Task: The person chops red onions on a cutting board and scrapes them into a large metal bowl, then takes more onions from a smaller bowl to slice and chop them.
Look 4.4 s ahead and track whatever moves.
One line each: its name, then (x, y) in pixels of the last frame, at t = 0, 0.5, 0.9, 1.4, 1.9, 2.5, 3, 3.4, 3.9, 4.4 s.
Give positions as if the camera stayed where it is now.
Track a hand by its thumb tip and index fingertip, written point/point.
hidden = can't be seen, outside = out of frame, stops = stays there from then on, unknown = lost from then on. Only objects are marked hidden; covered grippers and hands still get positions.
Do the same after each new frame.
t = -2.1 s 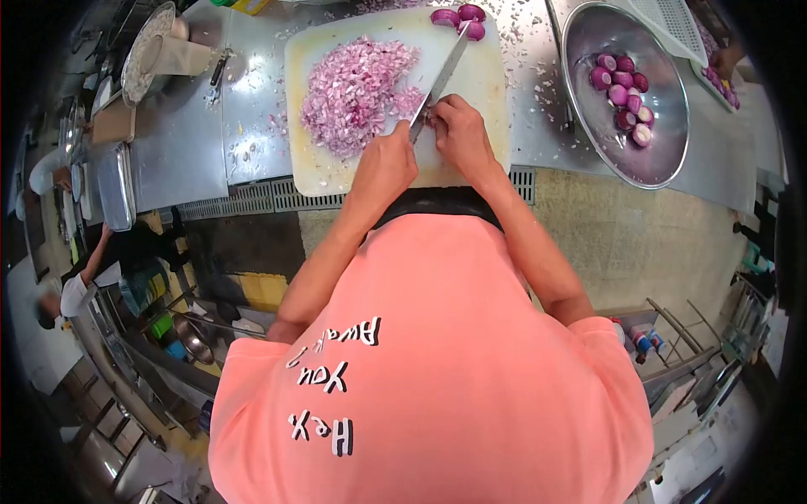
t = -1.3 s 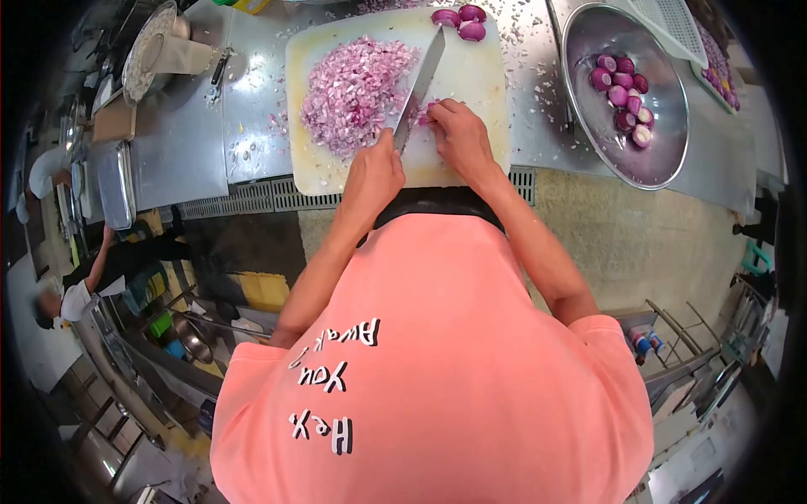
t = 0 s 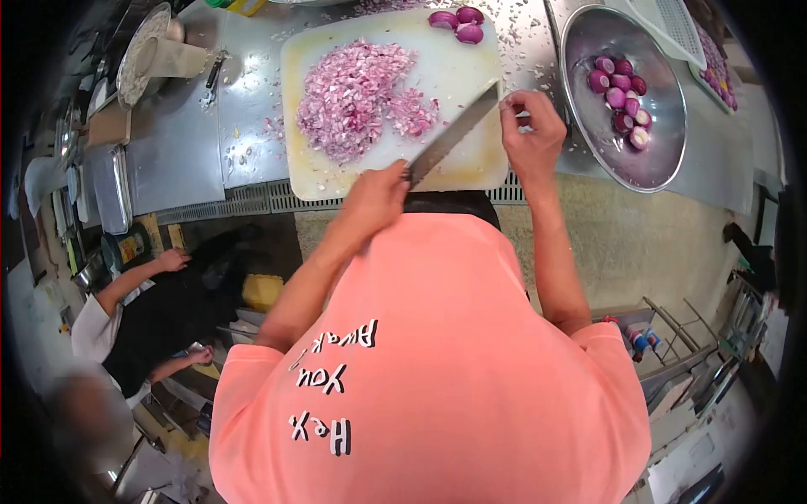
cleaver with wooden handle: (449, 136) (433, 157) (390, 109) (410, 98) (438, 103) (430, 116) (437, 116) (439, 119) (427, 99) (441, 96)
peeled red onion half: (469, 34) (469, 34) (468, 33) (439, 119) (430, 122) stops
left hand: (404, 180)/(403, 166) (380, 192)/(381, 183) (363, 167)/(356, 158) (384, 162)/(380, 154) (397, 154)/(397, 142) (380, 157)/(384, 149) (384, 158)/(382, 156) (390, 161)/(389, 159) (383, 147)/(382, 142) (402, 139)/(398, 140)
right hand: (509, 102)/(510, 99) (516, 42)/(513, 33) (470, 30)/(470, 20) (444, 120)/(442, 112) (440, 123)/(435, 115) (434, 126)/(434, 119) (438, 129)/(438, 125) (440, 131)/(439, 128) (436, 125)/(430, 119) (440, 123)/(437, 118)

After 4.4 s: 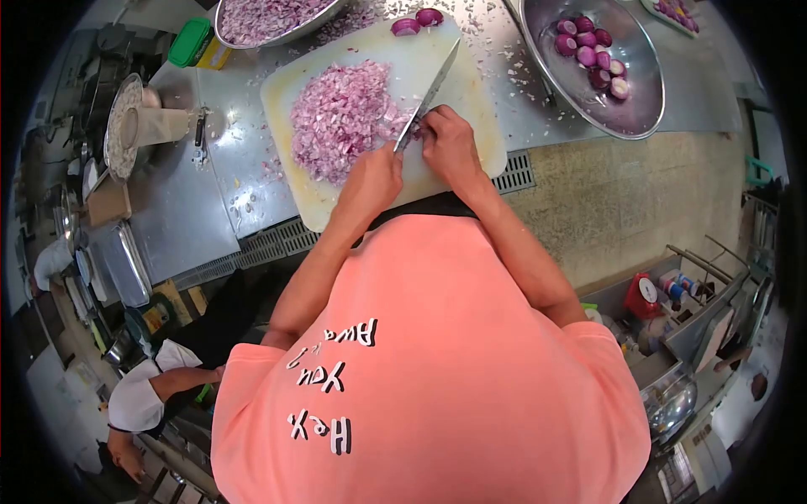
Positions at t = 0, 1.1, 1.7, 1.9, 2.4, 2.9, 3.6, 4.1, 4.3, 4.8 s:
cleaver with wooden handle: (425, 100) (422, 101) (428, 98) (433, 96) (436, 94) (398, 123) (363, 135) (379, 125) (366, 127) (368, 112)
peeled red onion half: (405, 26) (405, 26) (405, 26) (405, 26) (405, 26) (405, 26) (405, 26) (403, 27) (403, 35) (393, 109)
left hand: (399, 150)/(395, 151) (402, 152)/(396, 160) (409, 152)/(400, 159) (411, 151)/(405, 160) (416, 151)/(408, 159) (377, 174)/(371, 180) (327, 183)/(319, 181) (363, 181)/(356, 186) (357, 177)/(352, 185) (366, 166)/(362, 169)
right hand: (431, 125)/(426, 122) (433, 131)/(428, 127) (435, 131)/(431, 128) (436, 130)/(433, 128) (441, 133)/(437, 130) (492, 101)/(491, 97) (460, 41)/(458, 35) (407, 17)/(402, 8) (405, 31)/(397, 27) (401, 105)/(392, 101)

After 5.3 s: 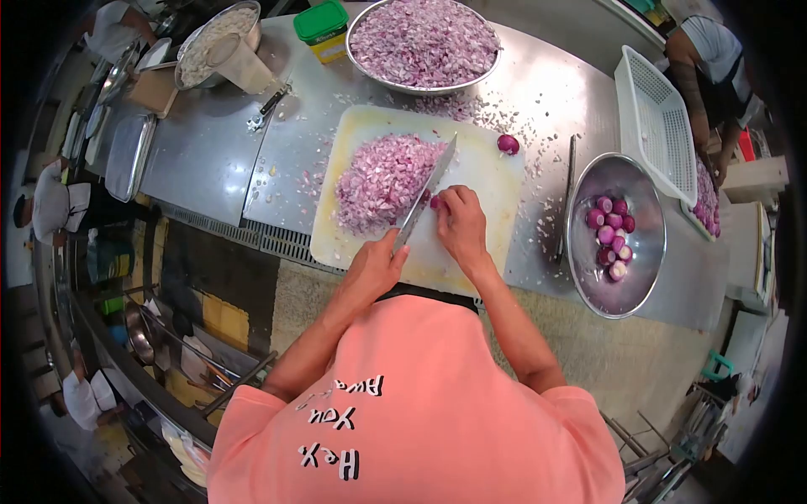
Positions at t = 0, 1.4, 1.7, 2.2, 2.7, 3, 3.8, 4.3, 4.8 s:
cleaver with wooden handle: (424, 198) (439, 188) (442, 188) (450, 185) (455, 187) (458, 188) (447, 185) (454, 191) (448, 188)
peeled red onion half: (436, 202) (442, 202) (445, 203) (446, 209) (443, 205) (444, 209) (445, 208) (445, 216) hidden
left hand: (407, 246)/(396, 235) (414, 239)/(407, 243) (417, 238)/(410, 243) (420, 229)/(413, 231) (419, 228)/(412, 226) (422, 231)/(415, 230) stops
right hand: (444, 202)/(442, 196) (450, 207)/(447, 200) (452, 207)/(449, 200) (455, 211)/(454, 205) (454, 208)/(450, 202) (457, 212)/(454, 206) (455, 214)/(451, 210) (455, 220)/(452, 214) (465, 220)/(463, 217)

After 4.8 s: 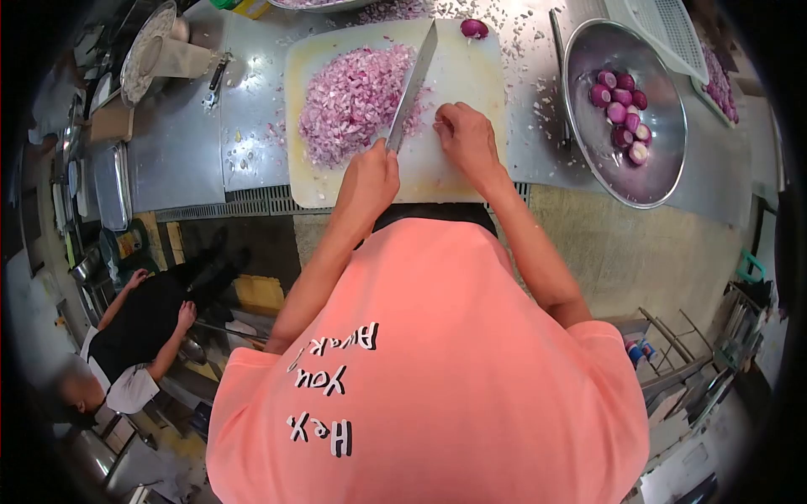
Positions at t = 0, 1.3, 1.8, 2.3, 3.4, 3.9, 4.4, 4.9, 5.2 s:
cleaver with wooden handle: (411, 88) (431, 141) (374, 105) (397, 97) (410, 83) (419, 76) (428, 69) stops
peeled red onion half: (474, 29) (474, 29) (446, 72) (418, 108) stops
left hand: (393, 145)/(386, 149) (385, 188)/(376, 190) (355, 168)/(349, 163) (384, 152)/(374, 148) (392, 137)/(384, 138) (403, 133)/(395, 134) (407, 127)/(397, 127) (400, 132)/(393, 125) (403, 132)/(396, 128)
right hand: (444, 119)/(441, 116) (499, 26)/(498, 16) (450, 68)/(446, 59) (430, 100)/(423, 96) (434, 100)/(427, 96) (438, 101)/(429, 95) stops

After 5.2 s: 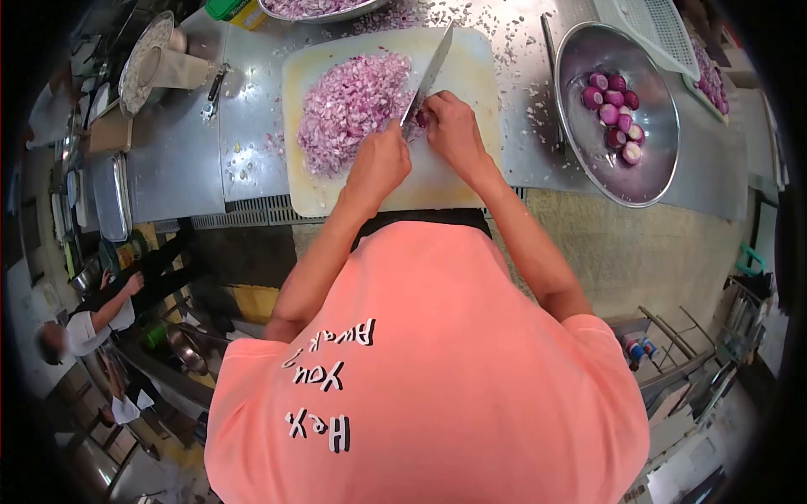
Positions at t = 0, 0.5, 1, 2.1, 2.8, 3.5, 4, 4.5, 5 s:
cleaver with wooden handle: (426, 78) (431, 81) (409, 89) (432, 86) (439, 92) (391, 104) (367, 112) (374, 72) (328, 86)
pile of chopped red onion: (353, 107) (353, 107) (353, 107) (353, 107) (353, 107) (353, 107) (353, 107) (367, 121) (371, 127)
left hand: (400, 140)/(393, 137) (402, 143)/(397, 139) (387, 147)/(378, 139) (411, 145)/(404, 138) (413, 148)/(405, 143) (367, 161)/(356, 158) (311, 155)/(303, 155) (316, 103)/(315, 102) (304, 132)/(298, 139)
right hand: (435, 112)/(427, 107) (434, 113)/(432, 109) (435, 115)/(428, 110) (439, 120)/(433, 114) (457, 117)/(454, 114) (503, 121)/(503, 115) (486, 106)/(486, 101) (441, 102)/(440, 96) (383, 81)/(382, 68)

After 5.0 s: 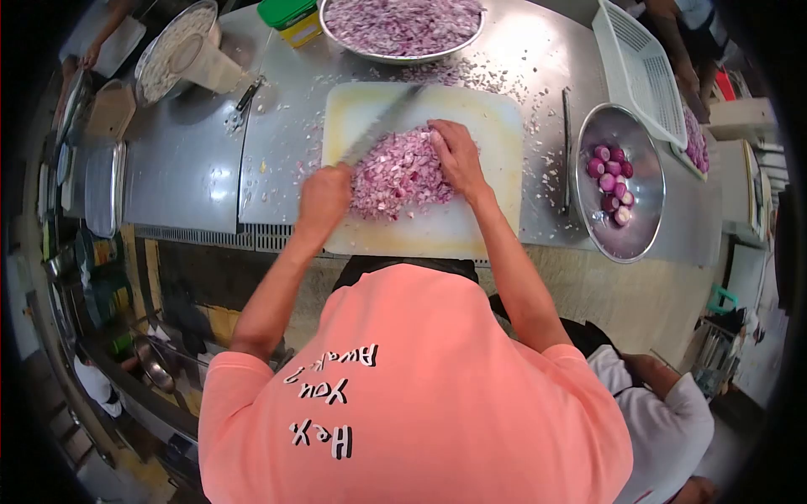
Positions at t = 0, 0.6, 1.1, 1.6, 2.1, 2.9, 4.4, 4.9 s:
cleaver with wooden handle: (380, 127) (371, 152) (347, 204) (378, 164) (367, 7) (375, 38) (326, 202) (411, 167)
pile of chopped red onion: (401, 173) (397, 183) (399, 179) (396, 162) (370, 6) (423, 164) (426, 192) (422, 177)
left hand: (348, 168)/(340, 173) (352, 204)/(343, 213) (365, 244)/(370, 258) (389, 215)/(391, 231) (381, 28)/(380, 44) (337, 98)/(314, 119) (335, 243)/(335, 257) (413, 220)/(409, 233)
right hand: (434, 135)/(433, 121) (419, 149)/(413, 136) (396, 165)/(390, 142) (402, 137)/(391, 120) outside (462, 145)/(466, 125) (476, 176)/(464, 158) (453, 157)/(439, 140)

